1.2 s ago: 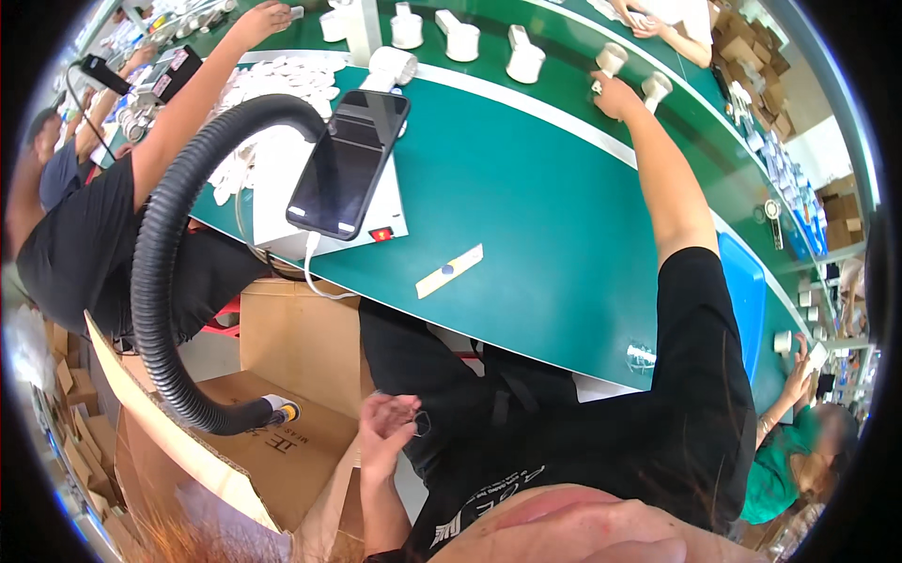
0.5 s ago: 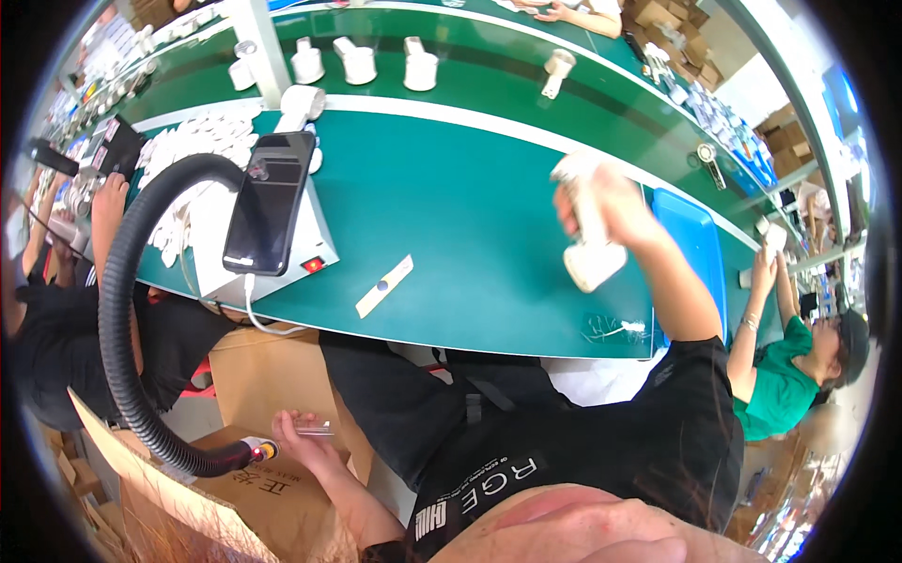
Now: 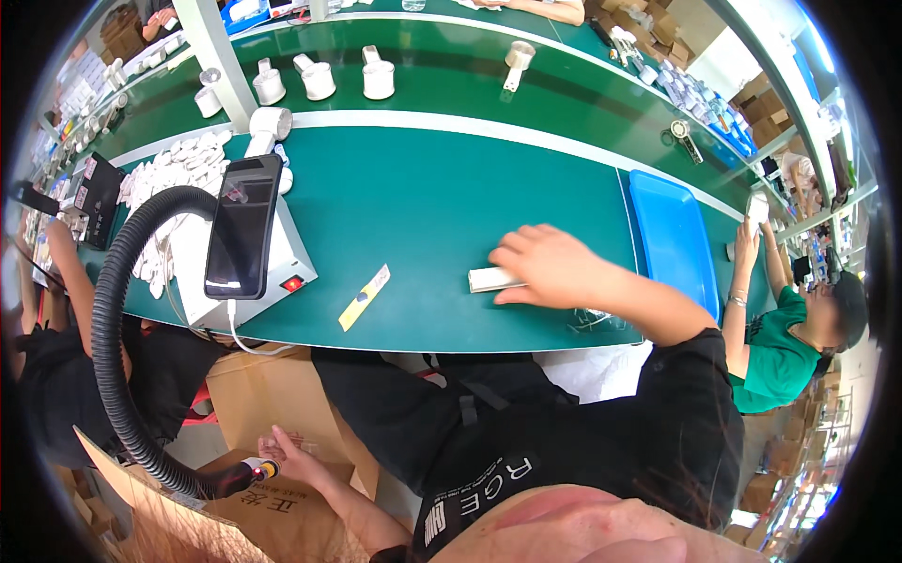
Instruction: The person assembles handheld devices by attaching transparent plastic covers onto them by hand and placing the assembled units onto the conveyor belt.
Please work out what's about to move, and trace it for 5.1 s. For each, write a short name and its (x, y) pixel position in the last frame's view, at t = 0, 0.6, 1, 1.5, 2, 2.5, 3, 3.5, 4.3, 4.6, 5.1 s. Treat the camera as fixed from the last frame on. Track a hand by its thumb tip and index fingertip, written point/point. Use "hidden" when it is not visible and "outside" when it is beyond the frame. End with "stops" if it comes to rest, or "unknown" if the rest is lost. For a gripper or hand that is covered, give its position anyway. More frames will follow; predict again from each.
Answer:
white handheld fan: (514, 276) (500, 364) (316, 441) (301, 459) (412, 412) (422, 443) (438, 424) (453, 427) (457, 429) (472, 422) (532, 339)
transparent plastic cover: (286, 446) (307, 441) (389, 438) (378, 444) (364, 451) (410, 465) (422, 445) (437, 445) (443, 444) (456, 437) (505, 355)
left hand: (275, 431)/(268, 433) (290, 427)/(276, 425) (348, 418)/(348, 406) (371, 401)/(366, 396) (381, 445)/(353, 418) (410, 485)/(347, 414) (447, 455)/(424, 421) (457, 453)/(441, 426) (460, 448)/(447, 430) (470, 443)/(456, 424) (500, 365)/(462, 311)
right hand: (505, 301)/(504, 262) (544, 385)/(506, 339) (328, 440)/(320, 426) (336, 453)/(303, 448) (452, 415)/(410, 395) (449, 424)/(408, 418) (458, 412)/(422, 387) (473, 422)/(441, 403) (471, 414)/(448, 404) (484, 408)/(456, 399) (565, 353)/(521, 305)

